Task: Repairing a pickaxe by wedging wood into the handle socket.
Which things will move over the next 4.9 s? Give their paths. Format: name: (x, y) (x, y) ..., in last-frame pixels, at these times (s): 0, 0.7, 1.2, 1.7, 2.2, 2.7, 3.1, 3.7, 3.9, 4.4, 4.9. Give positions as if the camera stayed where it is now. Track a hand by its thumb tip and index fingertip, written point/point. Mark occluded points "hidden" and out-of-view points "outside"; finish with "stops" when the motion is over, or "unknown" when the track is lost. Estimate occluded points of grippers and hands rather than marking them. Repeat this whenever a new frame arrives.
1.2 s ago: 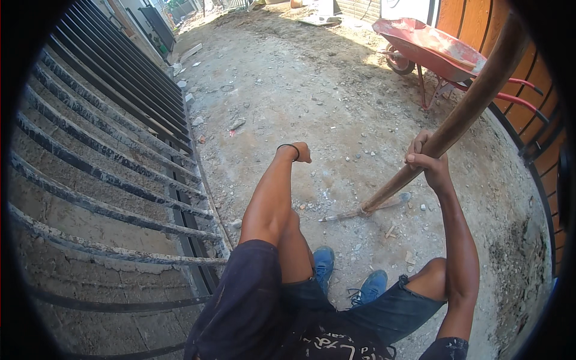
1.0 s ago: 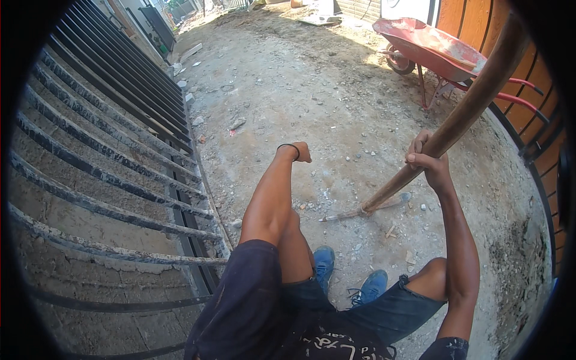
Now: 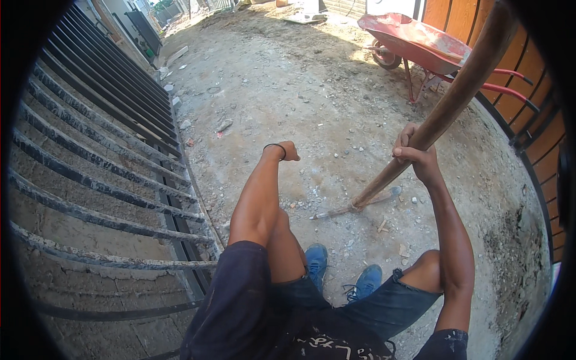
pickaxe with wooden handle: (419, 143) (422, 145) (422, 144) (421, 144) (423, 144) (423, 144) (423, 144) (421, 143) (419, 144) (405, 129) (407, 118)
right hand: (397, 151)/(406, 145) (401, 152)/(409, 147) (400, 152)/(410, 147) (400, 152)/(409, 146) (401, 151)/(410, 147) (402, 152)/(411, 147) (402, 152)/(412, 148) (400, 151)/(408, 146) (398, 152)/(407, 147) (383, 146)/(393, 136) (386, 149)/(395, 142)

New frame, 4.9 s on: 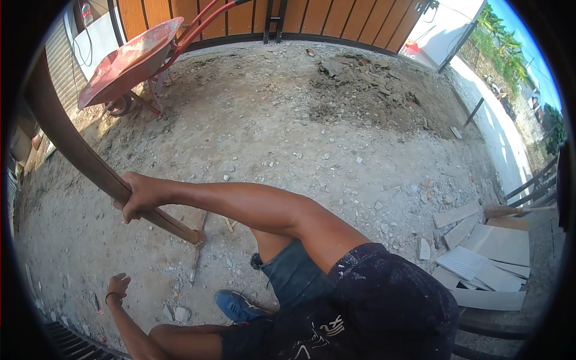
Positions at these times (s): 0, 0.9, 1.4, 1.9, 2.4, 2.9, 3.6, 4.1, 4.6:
pickaxe with wooden handle: (112, 183) (111, 181) (113, 181) (112, 184) (114, 184) (114, 183) (96, 191) (111, 184) (120, 181)
left hand: (128, 279)/(126, 275) (128, 279)/(125, 274) (128, 278)/(127, 276) (132, 289)/(127, 280) (134, 290)/(128, 281) (129, 282)/(128, 276) (118, 306)/(115, 296) (130, 296)/(126, 284) (138, 289)/(132, 279)
right hand: (127, 222)/(126, 207) (127, 221)/(126, 208) (128, 220)/(128, 207) (127, 222)/(126, 208) (127, 221)/(127, 207) (128, 221)/(128, 206) (113, 232)/(111, 216) (126, 222)/(125, 208) (134, 218)/(132, 203)

